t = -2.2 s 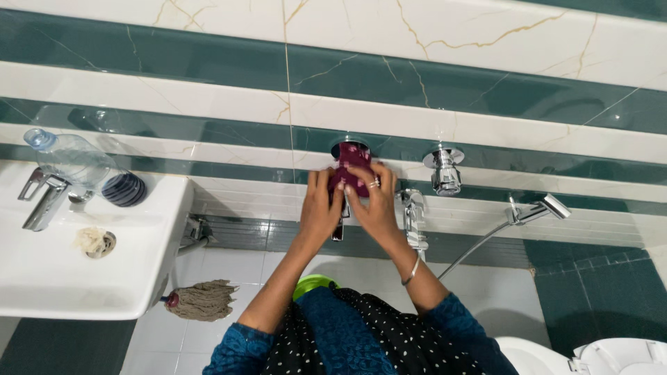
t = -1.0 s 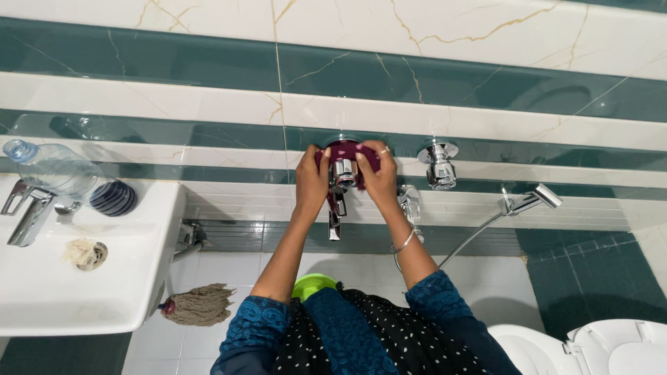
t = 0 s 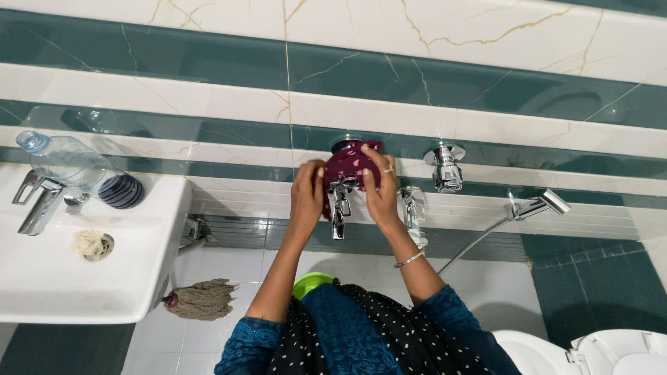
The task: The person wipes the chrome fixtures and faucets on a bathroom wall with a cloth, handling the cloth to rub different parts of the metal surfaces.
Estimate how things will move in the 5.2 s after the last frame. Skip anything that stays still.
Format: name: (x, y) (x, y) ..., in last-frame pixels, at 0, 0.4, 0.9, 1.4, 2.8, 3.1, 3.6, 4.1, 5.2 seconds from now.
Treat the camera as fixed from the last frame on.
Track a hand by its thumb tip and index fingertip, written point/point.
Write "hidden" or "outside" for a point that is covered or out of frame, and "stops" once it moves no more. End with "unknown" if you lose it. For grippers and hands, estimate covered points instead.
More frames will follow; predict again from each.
maroon patterned cloth: (349, 167) (360, 175) (348, 190) (442, 170) (453, 171) (449, 168) (448, 166) (442, 173) (470, 149)
left hand: (322, 167)/(321, 156) (334, 181)/(330, 181) (322, 198)/(318, 199) (392, 179)/(388, 171) (443, 177)/(434, 181) (437, 175)/(430, 178) (436, 172)/(428, 176) (429, 175)/(424, 180) (452, 159)/(454, 146)
right hand: (369, 170)/(369, 154) (370, 180)/(375, 165) (362, 210)/(365, 195) (466, 187)/(483, 168) (465, 172)/(460, 166) (464, 172)/(459, 166) (462, 167)/(456, 162) (460, 173)/(454, 168) (489, 150)/(487, 137)

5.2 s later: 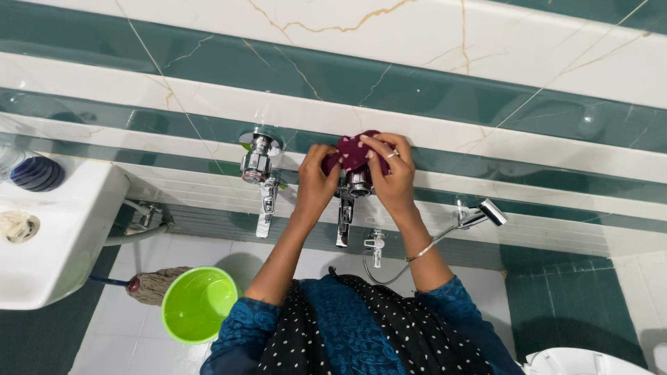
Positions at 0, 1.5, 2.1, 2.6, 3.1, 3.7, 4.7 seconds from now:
maroon patterned cloth: (354, 152) (341, 218) (342, 216) (339, 218) (336, 226) (357, 156) (361, 168)
left hand: (340, 162)/(340, 148) (336, 218)/(332, 201) (338, 216)/(332, 210) (335, 224)/(329, 216) (329, 230)/(323, 218) (347, 177)/(342, 152) (359, 186)/(351, 168)
right hand: (372, 154)/(366, 141) (344, 218)/(350, 206) (346, 220)/(345, 206) (344, 225)/(342, 206) (350, 233)/(345, 216) (359, 177)/(358, 162) (367, 182)/(369, 168)

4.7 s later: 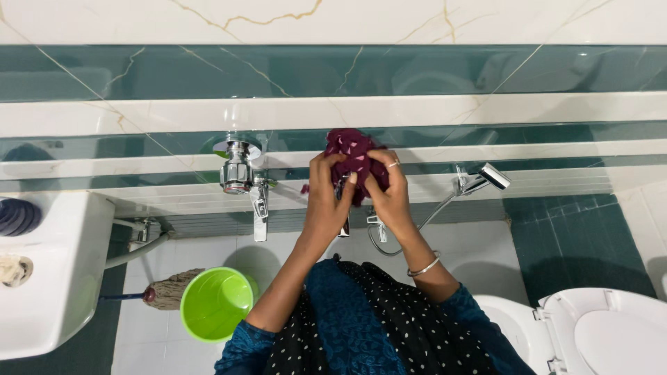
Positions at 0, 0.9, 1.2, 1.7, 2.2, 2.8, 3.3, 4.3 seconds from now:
maroon patterned cloth: (352, 158) (358, 156) (345, 149) (348, 159) (347, 180) (344, 174) (354, 161) (354, 182)
left hand: (353, 178)/(342, 159) (353, 174)/(342, 153) (335, 174)/(329, 156) (337, 180)/(333, 161) (325, 188)/(307, 164) (339, 193)/(335, 154) (357, 185)/(354, 158) (349, 212)/(341, 196)
right hand: (361, 171)/(361, 157) (363, 169)/(364, 150) (345, 173)/(344, 157) (353, 181)/(347, 164) (356, 184)/(383, 155) (342, 186)/(346, 152) (361, 177)/(362, 153) (353, 202)/(352, 190)

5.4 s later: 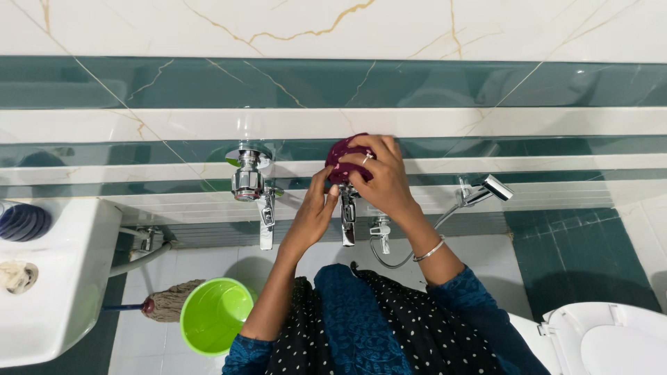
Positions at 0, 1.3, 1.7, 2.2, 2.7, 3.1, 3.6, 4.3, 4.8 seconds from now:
maroon patterned cloth: (348, 159) (347, 194) (207, 187) (204, 177) (222, 179) (229, 165) (231, 204) (247, 224) (250, 218)
left hand: (339, 184)/(334, 164) (334, 223)/(329, 215) (204, 203)/(198, 200) (198, 195)/(188, 181) (213, 196)/(204, 183) (205, 198)/(205, 185) (205, 234)/(197, 226) (240, 228)/(235, 219) (238, 217)/(232, 208)
right hand: (357, 169)/(348, 157) (354, 210)/(351, 189) (232, 204)/(212, 184) (218, 200)/(215, 169) (228, 207)/(224, 181) (207, 201)/(195, 190) (239, 223)/(228, 220) (252, 224)/(248, 215) (254, 213)/(255, 205)

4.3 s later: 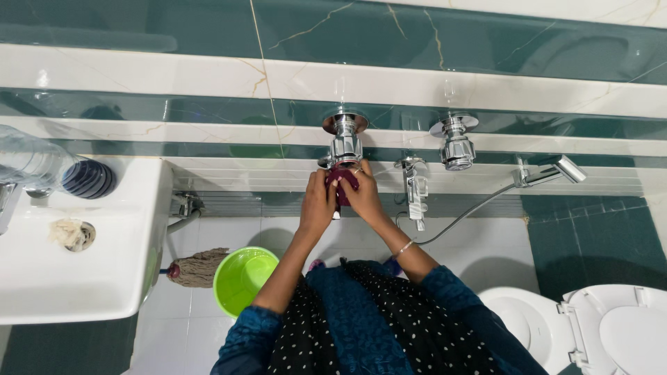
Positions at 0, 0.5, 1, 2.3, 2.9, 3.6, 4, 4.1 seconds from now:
maroon patterned cloth: (341, 182) (339, 177) (341, 179) (336, 185) (395, 188) (434, 176) stops
left hand: (336, 185)/(330, 176) (332, 174)/(324, 165) (333, 176)/(326, 165) (335, 193)/(328, 189) (386, 202)/(380, 183) (433, 176)/(426, 157) (437, 183)/(425, 164) (437, 183)/(426, 166)
right hand: (343, 183)/(340, 174) (340, 173)/(341, 165) (342, 175)/(342, 165) (343, 191)/(336, 170) (403, 193)/(400, 170) (438, 174)/(439, 170) stops

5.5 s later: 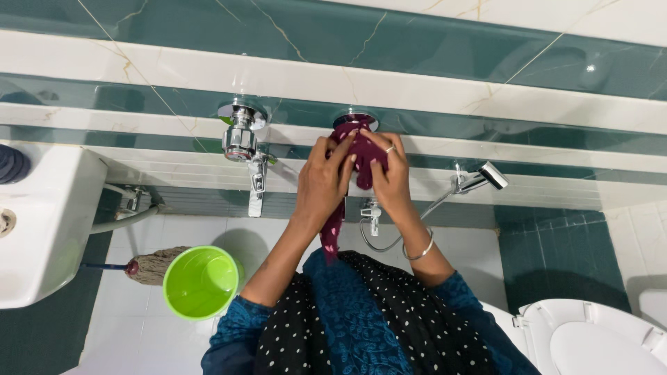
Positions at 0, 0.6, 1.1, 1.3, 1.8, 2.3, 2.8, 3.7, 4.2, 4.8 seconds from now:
maroon patterned cloth: (356, 158) (359, 174) (349, 156) (342, 154) (365, 156) (363, 155) (356, 159) (356, 180) (357, 169) (365, 177)
left hand: (353, 165)/(353, 139) (351, 172)/(350, 147) (344, 171)/(339, 144) (339, 164)/(331, 139) (364, 170)/(350, 143) (363, 161)/(351, 140) (343, 164)/(337, 140) (350, 185)/(347, 170) (341, 168)/(343, 144) (339, 154)/(343, 140)
right hand: (375, 166)/(364, 138) (368, 177)/(366, 145) (360, 169)/(353, 134) (351, 157)/(340, 132) (379, 148)/(361, 126) (374, 166)/(367, 143) (369, 156)/(352, 128) (367, 186)/(372, 169) (378, 174)/(365, 141) (367, 180)/(363, 176)

